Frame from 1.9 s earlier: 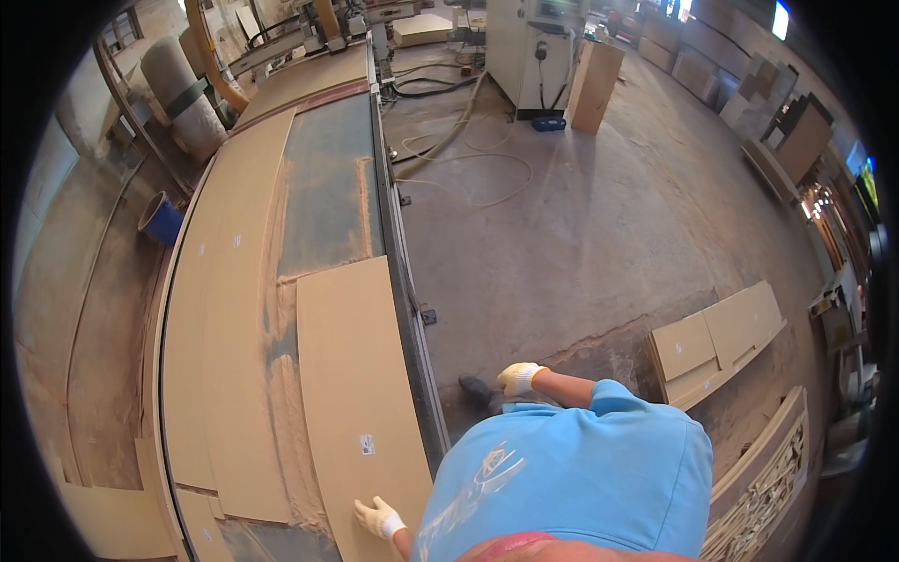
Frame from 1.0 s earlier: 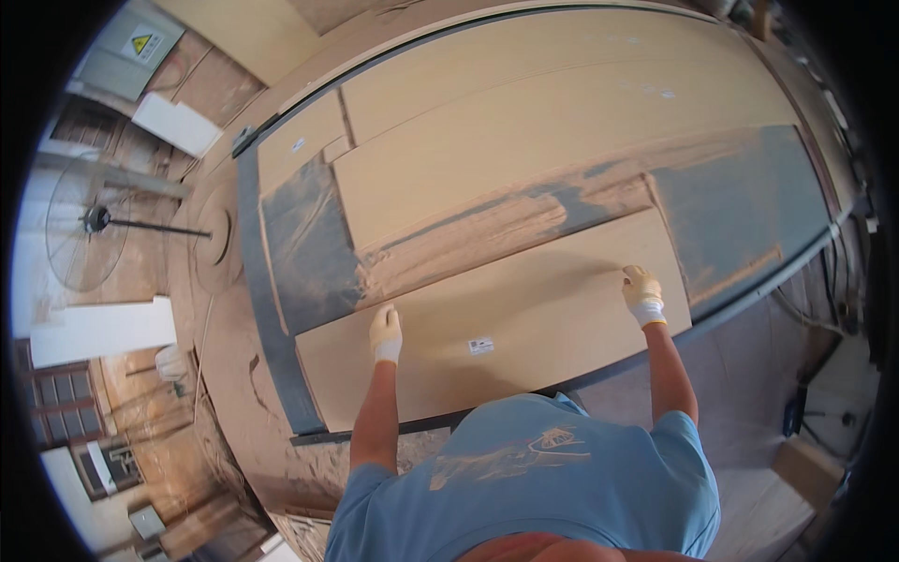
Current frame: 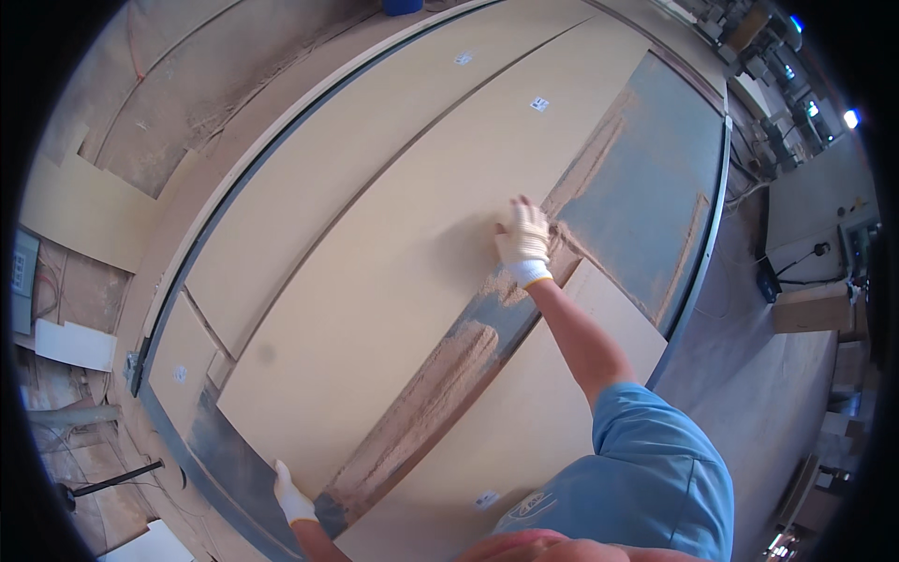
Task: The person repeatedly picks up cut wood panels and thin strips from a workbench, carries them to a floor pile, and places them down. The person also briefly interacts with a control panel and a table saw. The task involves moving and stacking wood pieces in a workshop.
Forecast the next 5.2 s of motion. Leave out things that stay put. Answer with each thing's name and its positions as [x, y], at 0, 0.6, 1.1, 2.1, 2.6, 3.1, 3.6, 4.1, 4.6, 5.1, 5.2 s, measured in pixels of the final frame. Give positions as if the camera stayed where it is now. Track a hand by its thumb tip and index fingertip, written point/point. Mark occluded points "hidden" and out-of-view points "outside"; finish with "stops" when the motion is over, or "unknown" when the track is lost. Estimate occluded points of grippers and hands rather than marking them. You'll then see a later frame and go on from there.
long tan wood panel with label: [428, 232] [538, 276] [528, 401] [533, 482] [513, 459] [512, 508] [561, 519] [611, 520] [653, 517] [678, 503] [681, 501]
left hand: [279, 465]/[292, 460] [419, 561]/[415, 548] outside [554, 534]/[547, 522] [560, 498]/[554, 477] [572, 526]/[570, 505] [611, 521]/[609, 504] [654, 517]/[649, 504] [691, 514]/[684, 505] [708, 504]/[702, 498] [710, 504]/[703, 499]
right hand: [504, 231]/[517, 209] [569, 306]/[563, 303] [537, 471]/[526, 465] [522, 333]/[520, 328] [504, 255]/[496, 245] [526, 336]/[519, 320] [549, 369]/[545, 349] [612, 439]/[602, 418] [625, 494]/[614, 485] [640, 533]/[633, 523] [642, 531]/[635, 522]

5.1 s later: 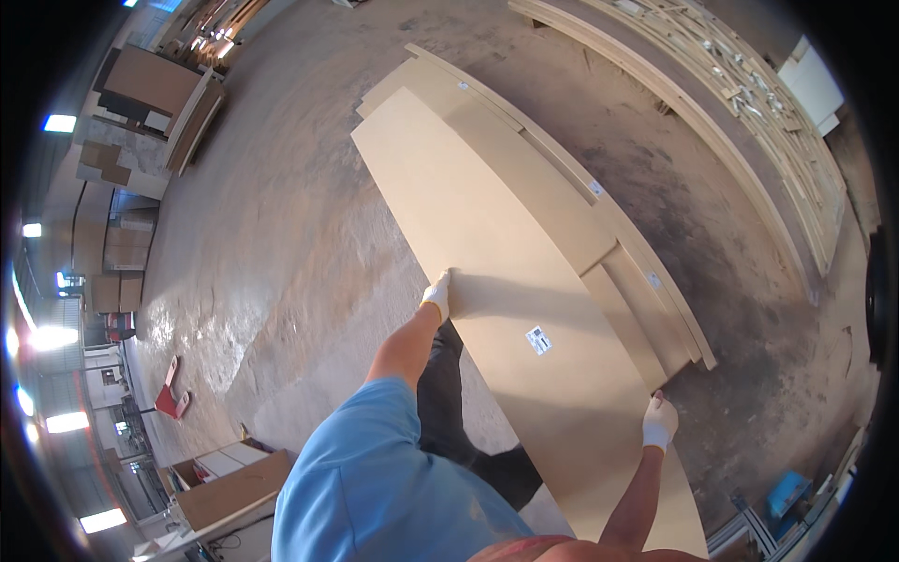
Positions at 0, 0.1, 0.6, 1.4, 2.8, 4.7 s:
long tan wood panel with label: [517, 309] [497, 286] [487, 276] [682, 523] stops
left hand: [445, 265]/[452, 276] [432, 248]/[440, 258] [428, 241]/[427, 256] [447, 301]/[436, 306] [667, 432]/[657, 427] outside/[767, 561]
right hand: [654, 388]/[653, 402] [633, 356]/[633, 374] [581, 285]/[584, 299] [532, 420]/[530, 420] [575, 543]/[574, 538] outside

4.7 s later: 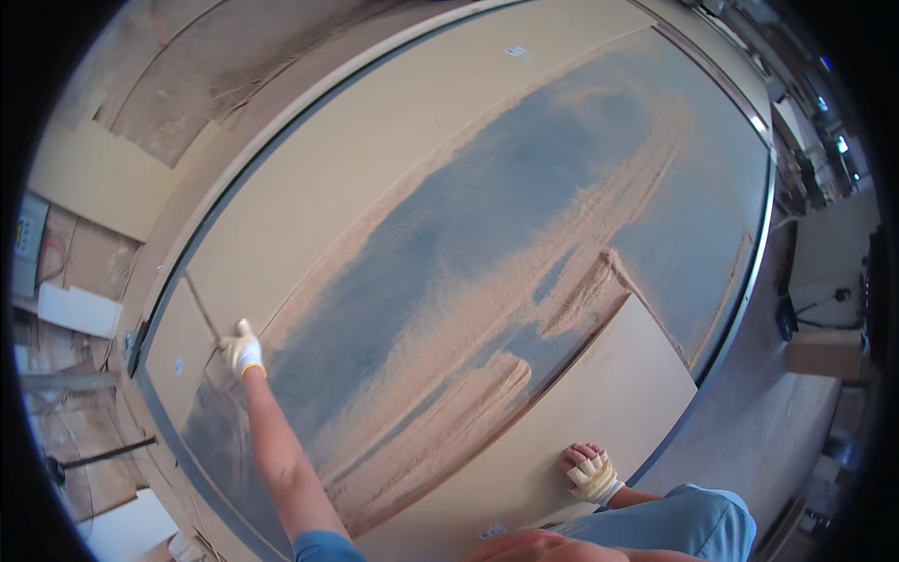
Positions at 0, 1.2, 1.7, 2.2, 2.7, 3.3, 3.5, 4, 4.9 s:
long tan wood panel with label: [379, 140] [618, 267] [638, 363] [620, 473] [597, 504] [607, 561] outside outside outside
left hand: [240, 320]/[226, 344] [546, 492]/[548, 490] [533, 441]/[512, 426] [547, 525]/[546, 524] [614, 363]/[620, 372] [683, 478]/[680, 479] [675, 506]/[672, 508] [649, 542]/[645, 547] outside
right hand: [571, 484]/[563, 466] [601, 400]/[590, 396] [654, 464]/[640, 464] [613, 557]/[604, 558] outside outside outside outside outside

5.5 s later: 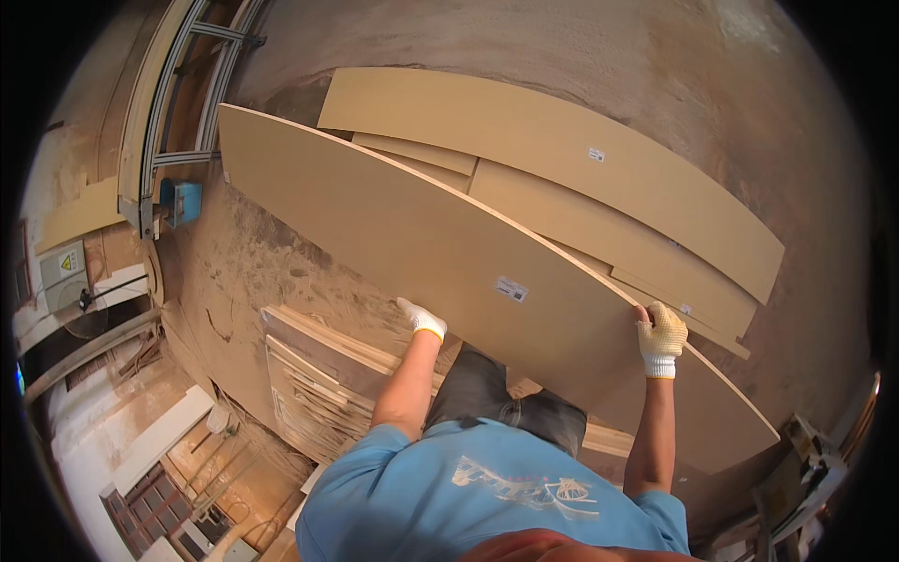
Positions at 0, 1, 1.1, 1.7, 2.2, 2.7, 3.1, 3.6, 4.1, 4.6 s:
long tan wood panel with label: [562, 135] [562, 135] [562, 135] [562, 135] [564, 166] [596, 161] [588, 159] [581, 149] stops
long tan wood panel with label: [478, 274] [530, 238] [541, 242] [548, 250] [540, 262] [545, 254] [541, 260] [546, 223] stops
left hand: [398, 295]/[421, 282] [480, 275]/[484, 291] [463, 271]/[465, 287] [453, 263]/[457, 263] [520, 308]/[518, 309] [538, 316]/[537, 313] [538, 315]/[537, 312] [556, 328]/[556, 333] [328, 291]/[346, 284] [352, 369]/[361, 374]
right hand: [636, 309]/[651, 321] [656, 275]/[661, 268] [637, 323]/[639, 329] [638, 327]/[626, 335] [607, 113]/[617, 103] [635, 103]/[645, 107] [634, 98]/[645, 97] [606, 338]/[605, 336] [384, 267]/[397, 266] [395, 197]/[406, 192]

